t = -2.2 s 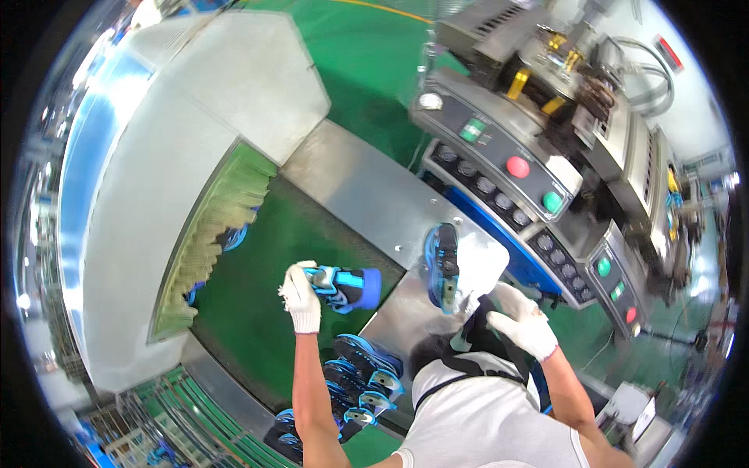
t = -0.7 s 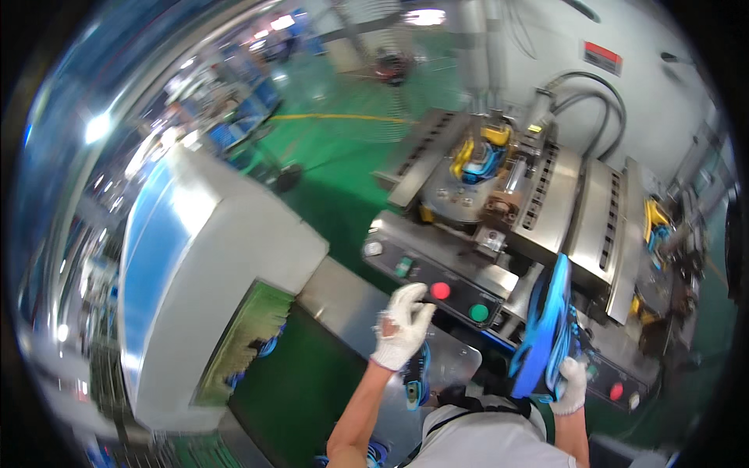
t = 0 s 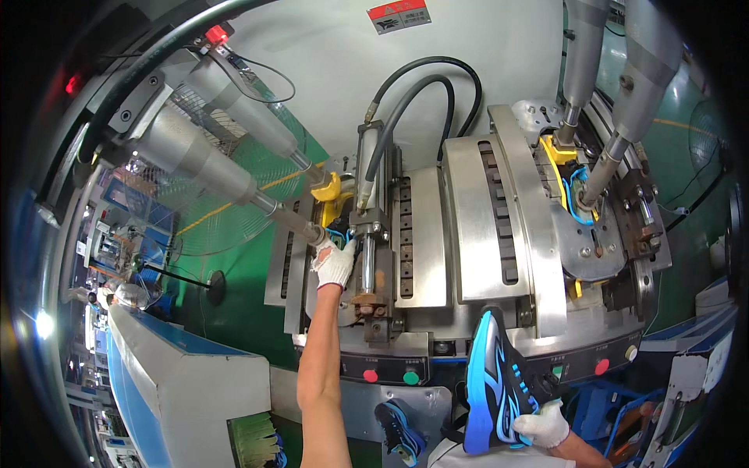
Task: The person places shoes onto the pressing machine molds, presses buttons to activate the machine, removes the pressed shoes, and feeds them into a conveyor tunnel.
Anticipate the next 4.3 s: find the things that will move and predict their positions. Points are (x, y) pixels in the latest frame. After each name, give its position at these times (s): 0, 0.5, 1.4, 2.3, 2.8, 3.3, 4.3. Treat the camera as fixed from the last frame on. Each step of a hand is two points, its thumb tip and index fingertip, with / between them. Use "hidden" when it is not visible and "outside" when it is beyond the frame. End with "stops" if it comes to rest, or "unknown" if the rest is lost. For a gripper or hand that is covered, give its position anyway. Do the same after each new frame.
black and blue sneaker: (399, 431) (399, 431) (399, 431) (399, 431) (493, 441) hidden hidden
black and blue sneaker: (501, 384) (470, 352) (371, 232) (337, 238) stops
black and blue sneaker: (341, 234) (309, 277) (376, 457) (370, 445) (413, 412) (671, 411) hidden
left hand: (351, 246)/(322, 238) (315, 295)/(285, 284) (401, 464)/outside outside (426, 417)/(408, 412) (648, 425)/(653, 393) (411, 442)/(407, 440)
right hand: (512, 422)/(510, 378) (472, 384)/(473, 352) (351, 233)/(354, 230) (384, 454)/(387, 433) (499, 455)/(514, 426) unknown

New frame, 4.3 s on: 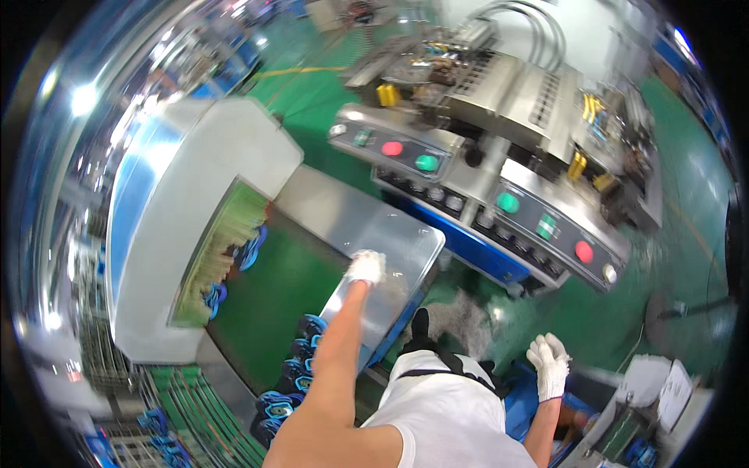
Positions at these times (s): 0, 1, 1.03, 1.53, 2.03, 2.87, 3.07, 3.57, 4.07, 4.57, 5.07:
black and blue sneaker: (588, 128) (588, 128) (588, 128) (588, 128) (588, 128) (519, 151) (433, 246) (375, 262) (390, 250) stops
black and blue sneaker: (214, 298) (205, 314) (210, 317) (326, 228) (602, 240) (579, 135) (561, 143) (587, 110) stops
black and blue sneaker: (248, 248) (248, 248) (248, 248) (248, 248) (248, 248) (248, 248) (248, 248) (248, 248) (249, 261) (263, 274) (343, 226)
left hand: (372, 277)/(368, 277) (204, 326)/(203, 330) (208, 326)/(208, 330) (358, 238)/(357, 232) (583, 144)/(568, 126) (499, 181)/(490, 165) (407, 265)/(383, 239) (397, 278)/(384, 274) (252, 273)/(236, 276) (255, 278)/(246, 275) (349, 223)/(351, 213)
right hand: (537, 343)/(540, 336) (459, 306)/(469, 302) (452, 302)/(463, 295) (364, 270)/(368, 256) (583, 275)/(579, 272) (595, 137)/(594, 144) (563, 140)/(567, 143) (527, 174)/(552, 151) (507, 285)/(523, 244) (447, 295)/(465, 268) (358, 254)/(363, 237)

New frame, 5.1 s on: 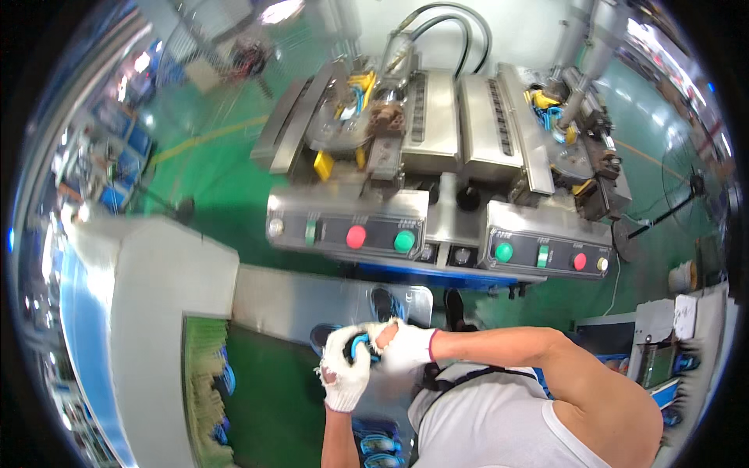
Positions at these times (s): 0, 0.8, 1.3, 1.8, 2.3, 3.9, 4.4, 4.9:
black and blue sneaker: (352, 103) (352, 103) (352, 103) (363, 125) (314, 219) (349, 315) (355, 321) (348, 336)
black and blue sneaker: (351, 344) (543, 124) (512, 135) (512, 169) (372, 122) (392, 134) (380, 143) (364, 122)
left hand: (361, 345)/(358, 333) (346, 194)/(325, 164) (364, 143)/(345, 125) (370, 120)/(345, 111) (319, 244)/(285, 235) (374, 337)/(357, 338) (373, 344)/(353, 341) (373, 340)/(357, 344)
right hand: (378, 363)/(372, 341) (514, 227)/(487, 212) (508, 219)/(490, 197) (521, 242)/(513, 220) (383, 133)/(383, 132) (385, 105)/(386, 97) (369, 117)/(375, 119) (392, 248)/(384, 206)

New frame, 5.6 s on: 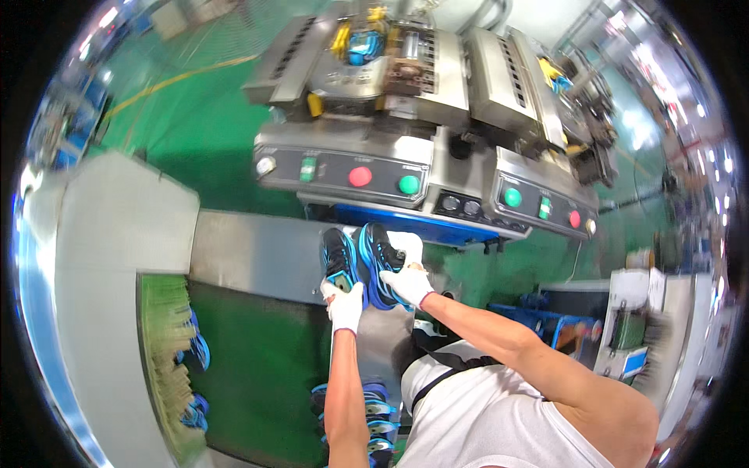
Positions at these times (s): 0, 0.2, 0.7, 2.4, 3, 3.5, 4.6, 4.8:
black and blue sneaker: (341, 264) (431, 240) (642, 316) hidden hidden (663, 327) stops
black and blue sneaker: (382, 264) (467, 261) (636, 364) hidden hidden (652, 375) stops
black and blue sneaker: (562, 85) (562, 85) (562, 85) (562, 85) (562, 85) (562, 85) (448, 252) (386, 297)
black and blue sneaker: (194, 412) hidden hidden (206, 421) (330, 306) (601, 221) (537, 102) (529, 107)
left hand: (358, 286)/(326, 278) (435, 276)/(406, 258) (625, 323)/(627, 300) (199, 429)/(193, 436) (350, 323)/(344, 314) (578, 121)/(561, 97) (423, 295)/(388, 272) (376, 323)/(335, 311)
right hand: (383, 279)/(395, 270) (469, 269)/(482, 253) (625, 368)/(625, 375) (535, 287)/(539, 288) (374, 331)/(361, 299) (598, 241)/(586, 234) (533, 98)/(534, 101) (522, 100)/(527, 104)

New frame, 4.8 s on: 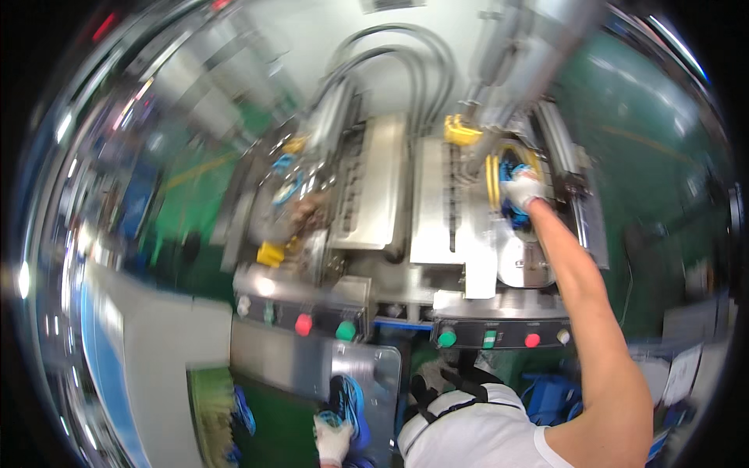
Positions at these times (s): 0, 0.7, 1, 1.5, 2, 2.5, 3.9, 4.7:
black and blue sneaker: (344, 412) (351, 384) stops
black and blue sneaker: (293, 181) (293, 181) (293, 181) (293, 181) (293, 181) (293, 181) (318, 184) (292, 393)
black and blue sneaker: (513, 190) (538, 176) stops
black and blue sneaker: (241, 409) (241, 409) (247, 408) (319, 421) (389, 360) (447, 330) (447, 310) (345, 184)
left hand: (347, 424)/(319, 412) (279, 419)/(269, 420) (258, 412)/(250, 415) (332, 424)/(320, 410) (289, 349)/(261, 326) (322, 361)/(304, 344) (321, 172)/(296, 159) (302, 401)/(273, 396)
right hand: (505, 181)/(514, 181) (473, 361)/(471, 328) (494, 417)/(512, 389) (337, 426)/(334, 407) (411, 386)/(414, 374) (471, 370)/(451, 335) (457, 356)/(460, 318) (344, 179)/(348, 170)

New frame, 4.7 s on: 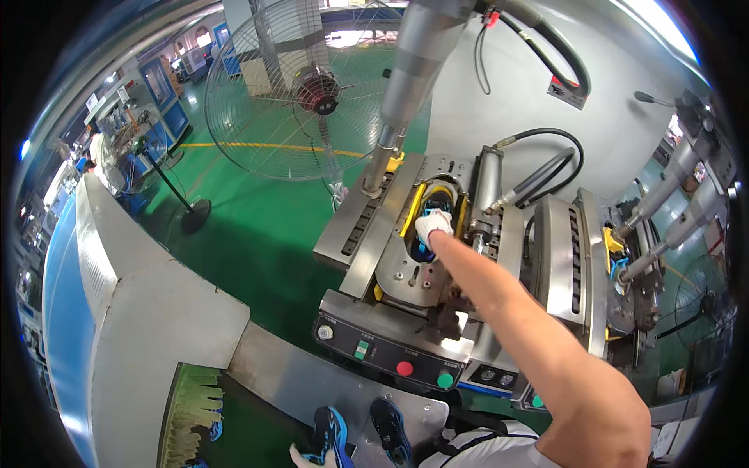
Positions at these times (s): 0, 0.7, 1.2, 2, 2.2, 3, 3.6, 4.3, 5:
black and blue sneaker: (391, 431) (391, 431) (384, 419) outside hidden hidden hidden hidden hidden
black and blue sneaker: (329, 436) (358, 455) (359, 431) (598, 453) (647, 448) hidden hidden hidden hidden
black and blue sneaker: (432, 222) (416, 237) stops
black and blue sneaker: outside outside outside outside outside outside outside outside (599, 428)
left hand: (335, 445)/(295, 436) (377, 461)/(353, 459) (376, 453)/(355, 443) outside/(594, 446) (635, 461)/(646, 437) (497, 453)/(489, 442) outside outside (599, 366)/(608, 336)
right hand: (435, 217)/(438, 209) (434, 386)/(442, 343) (381, 446)/(399, 444) outside unknown

